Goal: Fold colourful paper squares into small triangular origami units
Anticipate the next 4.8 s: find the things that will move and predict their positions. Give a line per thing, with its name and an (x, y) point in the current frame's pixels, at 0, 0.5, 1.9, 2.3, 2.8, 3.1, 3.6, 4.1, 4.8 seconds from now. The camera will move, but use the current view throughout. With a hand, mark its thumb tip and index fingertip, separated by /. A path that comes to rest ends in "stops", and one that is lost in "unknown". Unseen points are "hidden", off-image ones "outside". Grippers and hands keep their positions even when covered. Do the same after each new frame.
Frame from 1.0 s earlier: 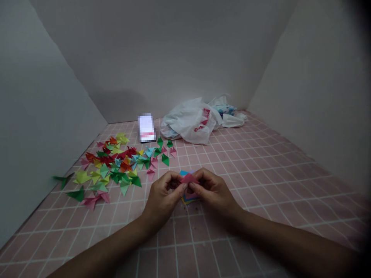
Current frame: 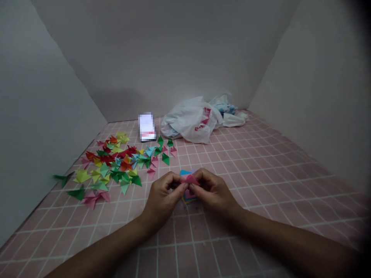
pink origami paper: (189, 179) (188, 180) (189, 182) (189, 186) (186, 180) (186, 181) (186, 183) (186, 183) (184, 192)
left hand: (187, 184)/(187, 185) (189, 187)/(186, 190) (193, 187)/(186, 195) (187, 183)/(182, 197) (188, 182)/(185, 189) (191, 185)/(185, 191) (189, 182)/(187, 190) (186, 179)/(182, 187) (184, 178)/(178, 195)
right hand: (188, 185)/(193, 186) (189, 184)/(190, 187) (192, 182)/(197, 191) (191, 184)/(197, 192) (188, 182)/(194, 192) (193, 180)/(195, 189) (188, 185)/(191, 194) (191, 181)/(195, 187) (188, 191)/(195, 200)

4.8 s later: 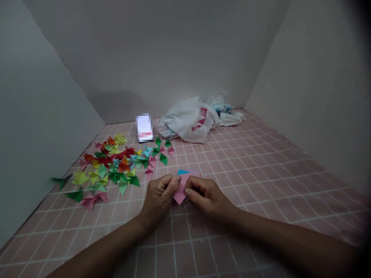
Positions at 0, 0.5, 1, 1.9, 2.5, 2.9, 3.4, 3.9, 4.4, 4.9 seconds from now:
pink origami paper: (181, 191) (182, 180) (184, 184) (183, 181) (184, 181) (185, 181) (187, 184) (185, 184) (186, 186) (184, 188)
left hand: (181, 177)/(175, 194) (187, 185)/(183, 191) (181, 180)/(179, 199) (180, 179)/(181, 182) (180, 181)/(179, 175) (181, 182)/(182, 176) (180, 185)/(184, 190) (179, 186)/(183, 188) (180, 185)/(184, 189) (183, 186)/(183, 185)
right hand: (184, 190)/(192, 199) (186, 183)/(189, 194) (186, 184)/(188, 196) (188, 180)/(189, 185) (187, 176)/(188, 184) (187, 177)/(189, 187) (189, 179)/(190, 183) (189, 181)/(187, 185) (189, 184)/(188, 184) (189, 186)/(186, 188)

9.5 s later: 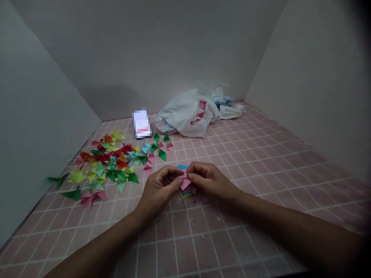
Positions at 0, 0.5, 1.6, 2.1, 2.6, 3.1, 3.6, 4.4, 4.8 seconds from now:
left hand: (185, 180)/(183, 175) (182, 179)/(184, 178) (182, 180)/(182, 180) (181, 180)/(183, 181) (183, 174)/(181, 181) (185, 176)/(183, 183) stops
right hand: (185, 176)/(188, 181) (185, 176)/(188, 180) (184, 176)/(189, 182) (185, 176)/(188, 182) (187, 179)/(189, 186) (187, 178)/(188, 185) (186, 179)/(188, 186) (185, 177)/(188, 188) (185, 179)/(188, 189)

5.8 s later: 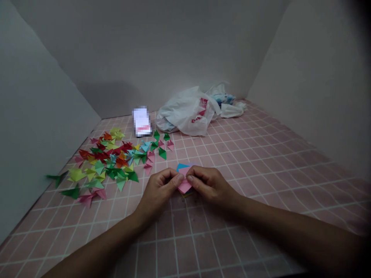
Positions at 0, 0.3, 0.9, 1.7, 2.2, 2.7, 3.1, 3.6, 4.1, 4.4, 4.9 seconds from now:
pink origami paper: (184, 184) (185, 183) (185, 181) (186, 181) (186, 181) (187, 182) (186, 176) (187, 178) (183, 176) (184, 176) (186, 174)
left hand: (185, 175)/(182, 185) (185, 176)/(182, 185) (184, 174)/(182, 185) (184, 175)/(182, 181) (181, 176)/(181, 183) (182, 178)/(181, 184) (180, 173)/(184, 174) (183, 181)/(186, 178) (180, 180)/(184, 176) (179, 179)/(182, 177) (183, 178)/(182, 179)
right hand: (188, 177)/(193, 188) (187, 176)/(190, 186) (189, 175)/(191, 184) (189, 174)/(190, 182) (188, 176)/(190, 183) (187, 174)/(192, 184) (190, 170)/(194, 180) (189, 171)/(190, 179) (189, 179)/(187, 184) (189, 180)/(185, 183) (189, 176)/(187, 180)

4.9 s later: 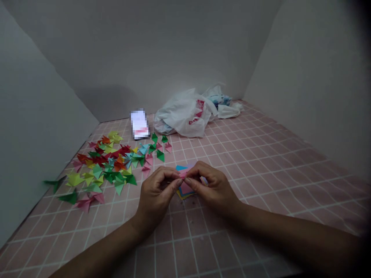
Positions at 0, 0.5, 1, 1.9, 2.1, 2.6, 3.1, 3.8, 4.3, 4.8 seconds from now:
pink origami paper: (183, 176) (183, 175) (183, 176) (182, 178) (181, 179) (181, 177) (181, 180) (181, 182) (183, 186) (182, 188)
left hand: (180, 180)/(179, 181) (180, 180)/(180, 182) (182, 180)/(181, 183) (182, 180)/(178, 180) (184, 181)/(179, 178) (182, 179)/(174, 171) (181, 177)/(177, 181) (179, 176)/(177, 182) (184, 179)/(181, 184) (183, 179)/(180, 184)
right hand: (186, 178)/(184, 182) (186, 180)/(184, 181) (184, 179)/(188, 181) (184, 179)/(186, 177) (184, 178)/(185, 177) (182, 181)/(188, 187) (182, 183)/(186, 189) (181, 184)/(184, 190) (182, 180)/(184, 189) (184, 181)/(186, 191)

